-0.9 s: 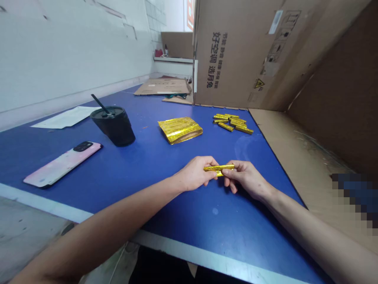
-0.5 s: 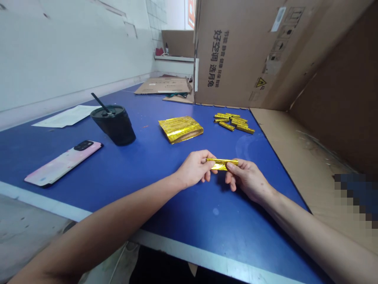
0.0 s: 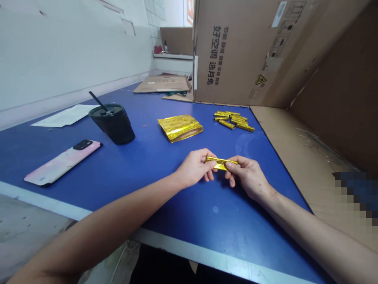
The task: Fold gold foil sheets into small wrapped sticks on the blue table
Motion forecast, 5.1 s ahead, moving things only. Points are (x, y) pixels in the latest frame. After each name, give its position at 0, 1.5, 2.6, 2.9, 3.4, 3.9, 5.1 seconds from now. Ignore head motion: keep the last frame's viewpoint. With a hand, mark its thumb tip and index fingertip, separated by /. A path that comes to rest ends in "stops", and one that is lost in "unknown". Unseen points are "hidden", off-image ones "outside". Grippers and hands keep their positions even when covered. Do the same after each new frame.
folded gold foil strip: (221, 163) (204, 169) (223, 171) (226, 172) (232, 171) (224, 176) (223, 175)
left hand: (216, 162)/(217, 161) (203, 164)/(199, 159) (225, 201)/(224, 169) (229, 226)/(223, 181) (238, 235)/(228, 185) (234, 234)/(226, 186) (221, 221)/(219, 183)
right hand: (225, 163)/(225, 167) (212, 197)/(206, 174) (229, 204)/(225, 177) (234, 189)/(229, 169) (226, 205)/(221, 174) (231, 196)/(225, 168) (233, 194)/(228, 171)

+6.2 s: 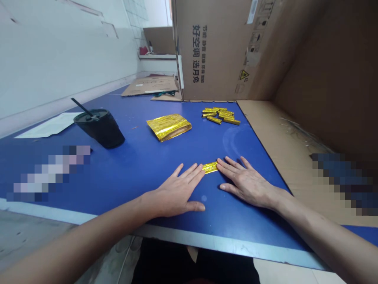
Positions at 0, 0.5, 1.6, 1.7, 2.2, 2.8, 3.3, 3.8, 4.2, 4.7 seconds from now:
right hand: (220, 187)/(215, 165) (215, 190)/(209, 167) (211, 203)/(206, 171) (214, 196)/(209, 169) (224, 171)/(217, 167) (223, 172)/(217, 167) (223, 171)/(216, 169) (223, 172)/(218, 171) (222, 170)/(218, 172) (223, 171)/(219, 167)

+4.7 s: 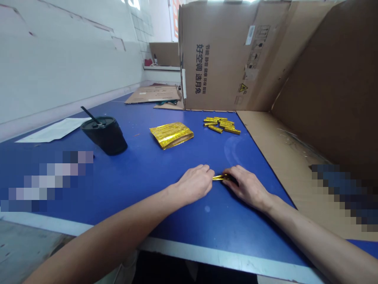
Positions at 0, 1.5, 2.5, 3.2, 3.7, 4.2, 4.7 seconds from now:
folded gold foil strip: (218, 178) (222, 177) (226, 186) (226, 187) (226, 184) (224, 180) (222, 176)
left hand: (210, 179)/(210, 181) (211, 171)/(216, 176) (224, 185)/(225, 189) (222, 185)/(224, 193) (220, 179)/(219, 185) (219, 175)/(218, 181) (214, 167)/(213, 175)
right hand: (225, 180)/(221, 176) (230, 175)/(232, 173) (226, 188)/(236, 198) (224, 190)/(234, 200) (225, 189)/(237, 196) (229, 186)/(239, 197) (229, 182)/(239, 194)

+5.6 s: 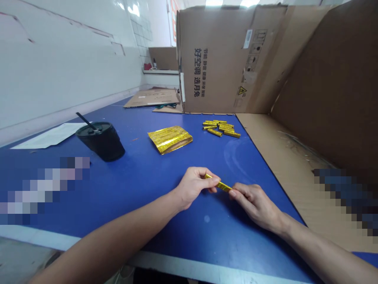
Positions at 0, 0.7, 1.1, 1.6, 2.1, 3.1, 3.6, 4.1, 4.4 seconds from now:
folded gold foil strip: (221, 185) (227, 193) (201, 161) (220, 184) (219, 184) (225, 194) (224, 188) (221, 181) (224, 188)
left hand: (223, 180)/(219, 181) (228, 190)/(230, 197) (198, 154)/(200, 160) (217, 172)/(217, 179) (210, 171)/(213, 175) (224, 194)/(220, 204) (220, 181)/(215, 193) (212, 167)/(210, 187) (217, 182)/(213, 190)
right hand: (230, 191)/(236, 204) (223, 197)/(228, 208) (233, 186)/(240, 201) (228, 192)/(237, 207) (229, 194)/(235, 201) (223, 199)/(235, 210) (227, 194)/(239, 205) (232, 188)/(239, 198) (229, 195)/(226, 182)

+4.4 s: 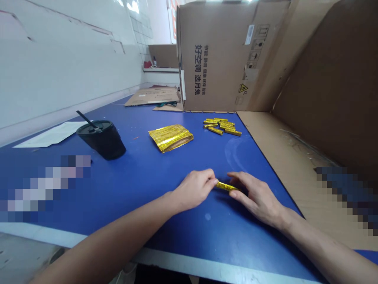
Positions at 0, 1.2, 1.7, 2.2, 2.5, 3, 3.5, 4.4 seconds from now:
folded gold foil strip: (224, 186) (226, 178) (227, 181) (229, 191) (229, 190) (227, 183) (229, 191) (221, 185)
left hand: (217, 180)/(214, 188) (216, 171)/(212, 177) (219, 178)/(219, 182) (227, 191)/(226, 193) (227, 189)/(227, 191) (220, 180)/(219, 187) (225, 190)/(224, 198) (214, 179)/(220, 178)
right hand: (230, 193)/(227, 180) (237, 187)/(243, 198) (232, 189)/(238, 193) (230, 197)/(238, 205) (230, 193)/(237, 203) (234, 187)/(243, 198) (227, 195)/(233, 204) (228, 191)/(228, 183)

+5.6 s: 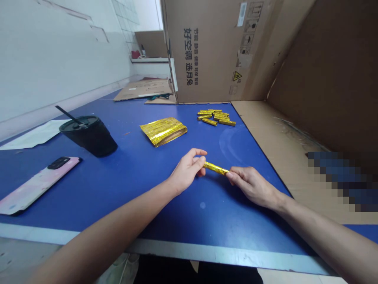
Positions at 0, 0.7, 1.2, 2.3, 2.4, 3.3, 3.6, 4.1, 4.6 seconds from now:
folded gold foil strip: (216, 168) (217, 179) (225, 191) (220, 173) (222, 177) (220, 174) (220, 171) (221, 166) (219, 170)
left hand: (206, 157)/(207, 155) (211, 173)/(207, 180) (217, 179)/(210, 186) (211, 171)/(209, 179) (213, 176)/(213, 183) (211, 170)/(208, 181) (208, 165)/(205, 177) (206, 163)/(205, 174) (210, 165)/(208, 174)
right hand: (226, 173)/(235, 186) (225, 179)/(239, 189) (221, 183)/(230, 193) (224, 180)/(222, 175) (223, 180)/(222, 182) (226, 179)/(238, 189) (228, 176)/(239, 188) (233, 166)/(236, 179) (229, 171)/(231, 176)

